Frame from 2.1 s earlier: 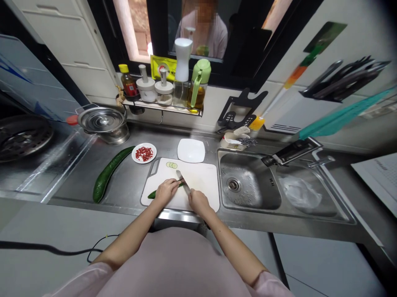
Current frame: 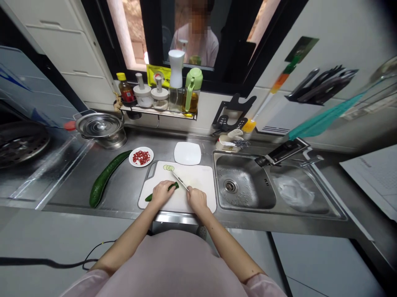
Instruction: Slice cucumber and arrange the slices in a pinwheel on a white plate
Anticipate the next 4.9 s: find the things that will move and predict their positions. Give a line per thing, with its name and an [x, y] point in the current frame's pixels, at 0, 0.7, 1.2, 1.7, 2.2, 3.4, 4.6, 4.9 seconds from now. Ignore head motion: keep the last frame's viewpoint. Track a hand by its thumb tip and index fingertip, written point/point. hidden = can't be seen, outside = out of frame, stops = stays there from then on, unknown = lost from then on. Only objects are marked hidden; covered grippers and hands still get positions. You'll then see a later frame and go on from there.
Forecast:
kitchen knife with black handle: [185, 186] [191, 193] [193, 193] [194, 194] [196, 193] [197, 185] [183, 187] [184, 191]
thin cucumber slice: [181, 181] [183, 185] [183, 185] [184, 187] [174, 169] stops
left hand: [174, 186]/[175, 184] [171, 178]/[172, 175] [183, 184]/[182, 181] [182, 183]/[183, 183] [170, 167]/[173, 166] [165, 166]/[162, 165] [174, 187]/[177, 185] [174, 187]/[177, 184]
right hand: [188, 191]/[189, 191] [194, 199]/[193, 189] [195, 199]/[194, 188] [196, 201]/[195, 190] [201, 200]/[200, 190] [200, 191]/[200, 192] [186, 194]/[187, 194] [189, 198]/[188, 198]

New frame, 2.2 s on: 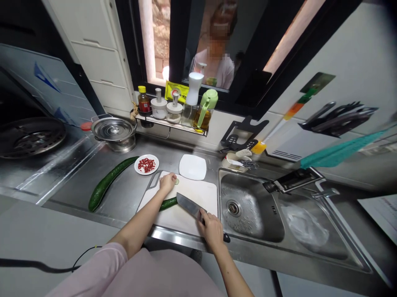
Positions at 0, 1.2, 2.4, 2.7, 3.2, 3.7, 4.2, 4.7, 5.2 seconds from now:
kitchen knife with black handle: [197, 212] [199, 203] [184, 203] [185, 208] [184, 206] [182, 201] [179, 198] [182, 200] [189, 203]
left hand: [173, 179]/[176, 178] [168, 177]/[166, 176] [175, 202]/[178, 199] [174, 201]/[178, 199] [175, 201]/[178, 200] [175, 201]/[179, 199] [175, 200]/[179, 199] [175, 201]/[178, 199] [168, 195]/[171, 193]
right hand: [202, 220]/[201, 209] [202, 210]/[201, 211] [187, 212]/[187, 212] [189, 216]/[188, 217] [188, 215]/[187, 216] [186, 210]/[185, 211] [184, 209]/[182, 208] [185, 207]/[185, 208] [193, 208]/[192, 207]

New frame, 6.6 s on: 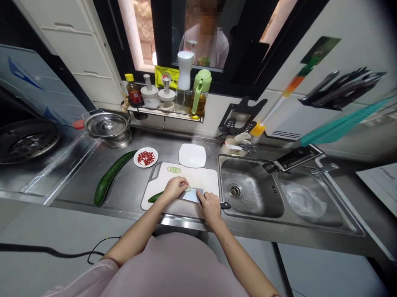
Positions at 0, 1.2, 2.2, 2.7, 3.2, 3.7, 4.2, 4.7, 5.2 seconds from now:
kitchen knife with black handle: [197, 196] [197, 196] [197, 195] [197, 187] [199, 189] [189, 191] [185, 190] [185, 192] [187, 195]
thin cucumber slice: [187, 189] [180, 171] stops
left hand: [187, 186]/[188, 186] [176, 169]/[179, 166] [177, 166]/[176, 167] [166, 175]/[167, 174] [178, 193]/[180, 189] stops
right hand: [200, 201]/[197, 192] [201, 201]/[199, 192] [202, 200]/[199, 191] [203, 193]/[200, 190] [200, 193]/[198, 196] [193, 197]/[193, 198] [190, 198]/[190, 198] [190, 201]/[189, 201] [192, 205]/[191, 204]

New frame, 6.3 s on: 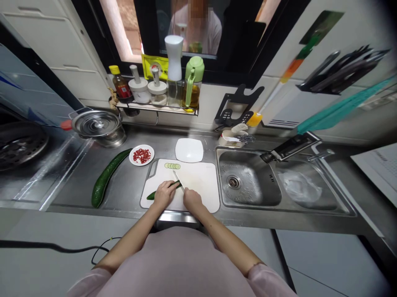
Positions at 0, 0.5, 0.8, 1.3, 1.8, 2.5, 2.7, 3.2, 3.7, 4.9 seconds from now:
kitchen knife with black handle: [181, 184] [181, 183] [183, 184] [194, 182] [195, 184] [200, 187] [202, 188] [204, 188] [204, 188] [189, 181]
thin cucumber slice: hidden hidden hidden [186, 177] [183, 179] [186, 173] [182, 168] [180, 167] stops
left hand: [174, 188]/[179, 184] [174, 188]/[179, 184] [175, 188]/[179, 184] [171, 184]/[171, 180] [185, 180]/[185, 175] [187, 172]/[186, 173] [183, 167]/[182, 168] [178, 165]/[178, 165] [178, 163]/[178, 165] [175, 187]/[178, 184]
right hand: [187, 194]/[185, 193] [186, 193]/[184, 191] [188, 190]/[187, 190] [201, 187]/[198, 177] [201, 187]/[195, 177] [208, 189]/[203, 180] [209, 191]/[205, 181] [211, 193]/[207, 182] [211, 193]/[208, 183] [192, 187]/[192, 187]

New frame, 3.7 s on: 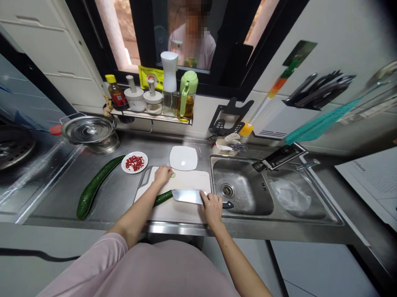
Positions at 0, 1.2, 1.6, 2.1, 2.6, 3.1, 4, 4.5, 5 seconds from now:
kitchen knife with black handle: [197, 197] [182, 190] [177, 194] [176, 195] [178, 201] [176, 199] [173, 193] [171, 190] [178, 193]
left hand: [172, 171]/[171, 173] [168, 196]/[170, 193] stops
right hand: [204, 202]/[201, 191] [185, 196]/[185, 196] [181, 202]/[181, 201] [181, 204]/[180, 203] [185, 211]/[183, 211] [183, 209]/[181, 208] [179, 205]/[177, 203] [177, 200]/[176, 198] [182, 201]/[182, 200]

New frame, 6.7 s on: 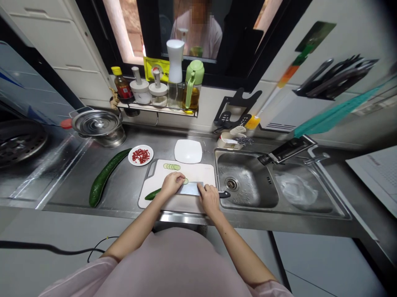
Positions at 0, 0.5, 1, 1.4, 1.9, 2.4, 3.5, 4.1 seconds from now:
kitchen knife with black handle: [196, 190] [198, 192] [200, 192] [199, 192] [197, 189] [192, 184] [182, 191] [181, 189]
thin cucumber slice: [185, 181] [180, 168] stops
left hand: [183, 179]/[184, 179] [178, 167]/[180, 166] [178, 167]/[179, 166] [178, 166]/[179, 166] [167, 176]/[169, 172] [173, 188]/[176, 185] stops
right hand: [201, 193]/[198, 184] [206, 196]/[203, 187] [208, 198]/[204, 188] [207, 198]/[203, 188] [205, 195]/[202, 187] [194, 189]/[194, 192] [188, 201]/[187, 201] [186, 199]/[185, 198]

